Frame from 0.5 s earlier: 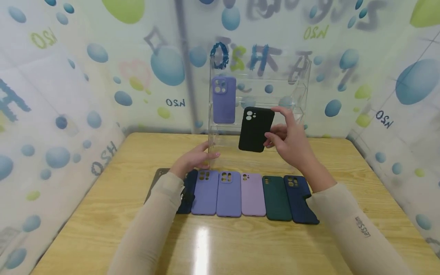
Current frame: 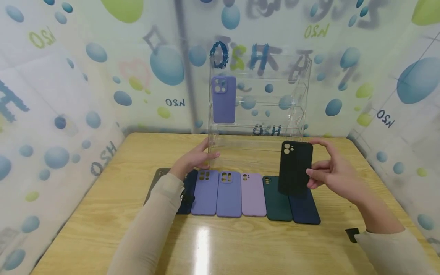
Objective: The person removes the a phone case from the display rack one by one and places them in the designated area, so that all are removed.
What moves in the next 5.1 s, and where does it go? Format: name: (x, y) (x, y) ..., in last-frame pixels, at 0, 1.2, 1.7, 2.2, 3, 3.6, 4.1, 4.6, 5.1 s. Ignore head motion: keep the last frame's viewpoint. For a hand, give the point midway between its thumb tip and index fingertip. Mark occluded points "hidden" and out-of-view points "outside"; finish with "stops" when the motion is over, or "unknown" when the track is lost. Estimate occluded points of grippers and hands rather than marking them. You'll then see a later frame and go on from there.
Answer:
black phone case: (295, 168) (331, 199) (330, 201) (328, 203) (331, 212) stops
right hand: (304, 155) (330, 185) (329, 187) (330, 191) (322, 160) (288, 134) (254, 109) (233, 92) (227, 91)

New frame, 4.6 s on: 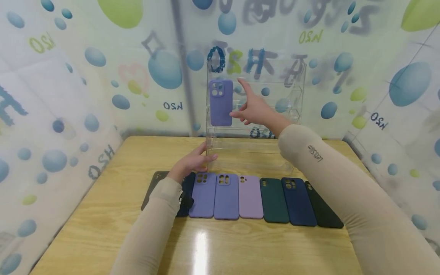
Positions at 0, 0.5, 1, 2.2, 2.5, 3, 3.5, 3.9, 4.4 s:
purple phone case: (221, 102) (221, 102) (221, 103) (234, 91) (240, 105) (273, 148) (307, 167) (326, 178) (343, 193)
right hand: (230, 95) (224, 94) (225, 94) (242, 79) (250, 96) (284, 138) (318, 157) (337, 164) (344, 173)

